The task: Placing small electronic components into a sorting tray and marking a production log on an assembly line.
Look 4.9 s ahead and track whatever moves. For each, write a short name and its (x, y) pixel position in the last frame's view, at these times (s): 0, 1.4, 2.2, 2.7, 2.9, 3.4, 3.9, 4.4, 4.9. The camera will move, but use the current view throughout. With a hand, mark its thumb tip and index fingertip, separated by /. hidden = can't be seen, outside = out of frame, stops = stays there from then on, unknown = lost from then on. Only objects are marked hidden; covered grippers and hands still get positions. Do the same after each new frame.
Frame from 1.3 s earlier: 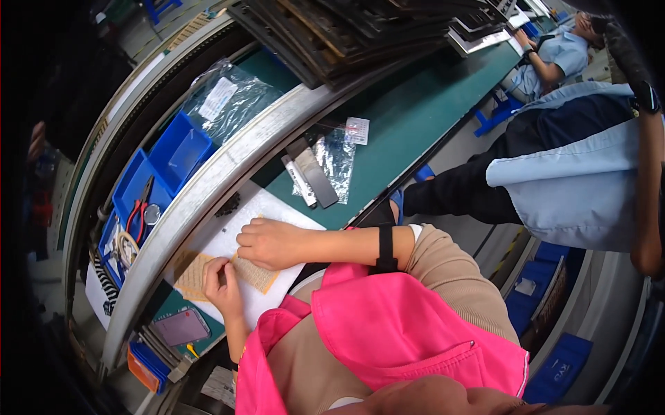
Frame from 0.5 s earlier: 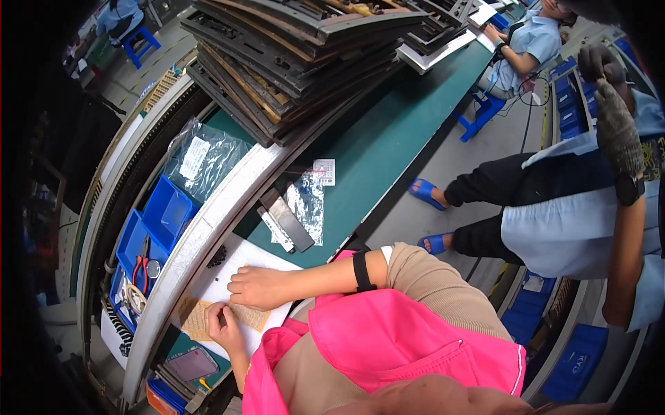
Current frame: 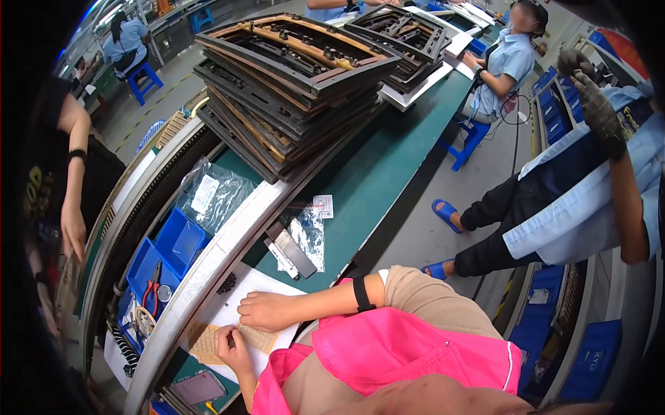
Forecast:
tan circuit board panel, partly filled: (258, 338) (258, 338) (258, 338) (258, 338) (258, 338) (256, 319) (260, 319) (262, 319) (243, 332)
left hand: (233, 331)/(233, 329) (237, 327)/(237, 325) (239, 324)/(236, 321) (240, 324)/(237, 321) (238, 325)/(237, 323) (256, 335)/(246, 332) (279, 343)/(242, 319) (280, 337)/(246, 317) (261, 349)/(225, 335)
right hand: (253, 327)/(254, 323) (258, 320)/(254, 317) (259, 314)/(257, 312) (263, 312)/(257, 310) (268, 314)/(256, 316) (263, 336)/(251, 333) (276, 288)/(271, 285) (277, 278)/(272, 277) (291, 242)/(291, 238)

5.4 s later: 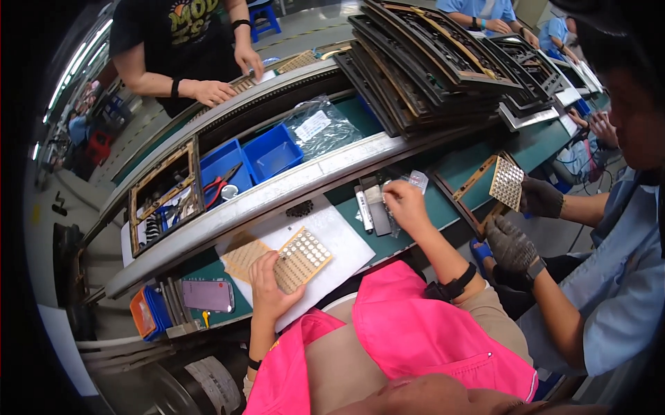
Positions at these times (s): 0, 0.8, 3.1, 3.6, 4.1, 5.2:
tan circuit board panel, partly filled: (299, 260) (247, 260) (235, 249) stops
flat gray block with white label: (378, 213) (372, 210) (276, 278) hidden hidden (404, 297)
left hand: (299, 284)/(276, 255) (256, 277)/(226, 256) (281, 276)/(278, 267) unknown
right hand: (385, 195)/(384, 193) (377, 220)/(377, 194) (515, 181)/(505, 179) (519, 164)/(507, 159) (471, 214)/(467, 219) (409, 297)/(407, 288)

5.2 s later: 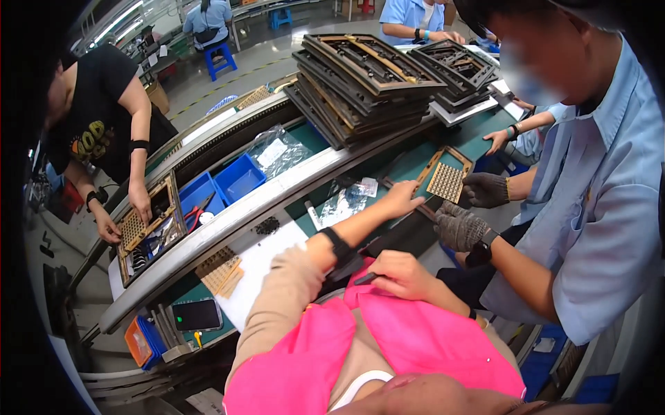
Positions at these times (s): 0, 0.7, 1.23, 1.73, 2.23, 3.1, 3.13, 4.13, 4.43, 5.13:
tan circuit board panel, fully filled: (447, 182) (385, 196) (267, 288) stops
flat gray block with white label: (367, 278) (424, 252) (343, 284) (280, 303) (282, 300) (289, 283) (289, 282) (282, 262) hidden hidden
left hand: (418, 199)/(414, 187) (371, 208)/(369, 198) (248, 282)/(241, 271) (273, 320)/(252, 308) (281, 317)/(265, 303) (280, 304)/(269, 290) (278, 303)/(268, 288) (285, 275)/(268, 248) (306, 261)/(298, 226) (332, 277)/(324, 243)
right hand: (375, 281)/(370, 273) (438, 220)/(426, 212) (282, 281)/(258, 277) (244, 299)/(226, 296) (247, 292)/(244, 288) (312, 269)/(298, 265) (311, 269)/(298, 264) (282, 252)/(269, 241) (268, 272)/(248, 257) (268, 279)/(253, 260)

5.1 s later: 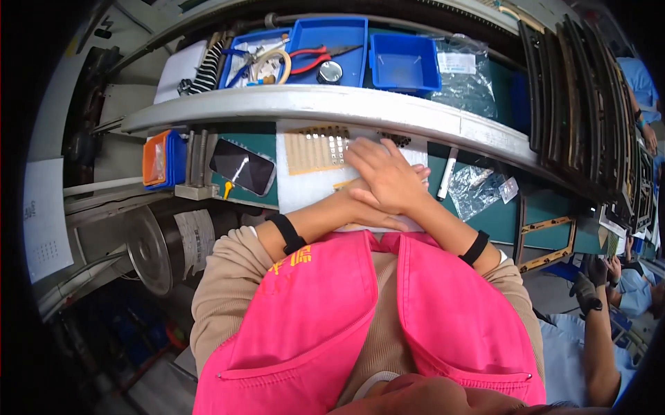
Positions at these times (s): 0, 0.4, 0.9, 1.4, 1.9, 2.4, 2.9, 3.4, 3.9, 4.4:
tan circuit board panel, fully filled: (346, 188) (346, 188) (346, 188) (346, 188) (346, 188) (373, 198) (377, 203) (411, 195) (373, 191) (345, 178)
left hand: (407, 230)/(427, 191) (409, 229)/(429, 189) (409, 241)/(432, 206) (410, 231)/(428, 207) (411, 223)/(429, 204) (349, 194)/(353, 178) (337, 170)/(341, 156) (373, 192)/(388, 183) (365, 236)/(346, 112) (260, 146)/(355, 111)
right hand: (350, 189)/(349, 157) (353, 202)/(350, 165) (358, 200)/(359, 162) (360, 200)/(362, 164) (359, 198)/(362, 164) (409, 197)/(405, 172) (405, 214)/(404, 177) (425, 232)/(450, 195) (397, 235)/(422, 178) (366, 275)/(420, 193)

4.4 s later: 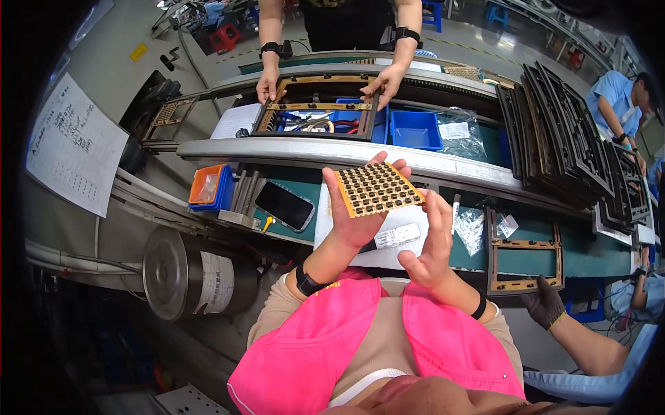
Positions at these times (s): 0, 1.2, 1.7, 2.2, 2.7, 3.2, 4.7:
tan circuit board panel, fully filled: (378, 188) (397, 183) (370, 196) (316, 85) (366, 181) (463, 59) (456, 74)
left hand: (317, 170)/(384, 152) (368, 193)/(353, 154) (359, 214)/(346, 154) (316, 196)/(312, 180) (315, 207)/(325, 195) (372, 239)/(377, 220) (352, 215)/(351, 183)
right hand: (392, 259)/(428, 191) (431, 195)/(429, 169) (385, 232)/(383, 175) (327, 103)/(327, 72) (390, 216)/(372, 167) (465, 78)/(479, 55) (405, 250)/(400, 232)

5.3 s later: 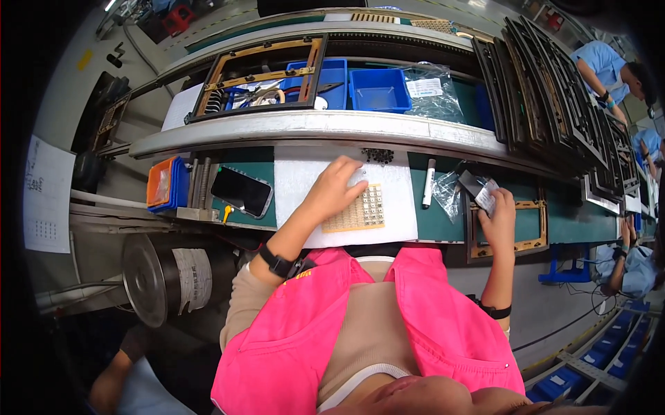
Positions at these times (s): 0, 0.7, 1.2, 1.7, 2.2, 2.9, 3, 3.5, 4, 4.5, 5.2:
flat gray block with white label: (479, 193) (487, 206) stops
left hand: (365, 189)/(360, 165) (325, 192)/(325, 187) (306, 166)/(307, 160) (282, 94)/(278, 89) (271, 108)/(267, 105) (328, 156)/(330, 146) (293, 139)/(298, 131) (287, 135)/(293, 129) (252, 135)/(258, 130) (318, 210)/(318, 204) (334, 200)/(333, 195)
right hand: (485, 208)/(490, 196) (393, 174)/(392, 171) (392, 194)/(394, 189) (288, 252)/(294, 220) (275, 282)/(281, 253) (302, 238)/(313, 217) (299, 257)/(305, 233) (298, 256)/(306, 230) (302, 264)/(302, 233) (444, 190)/(443, 184) (391, 198)/(391, 194)

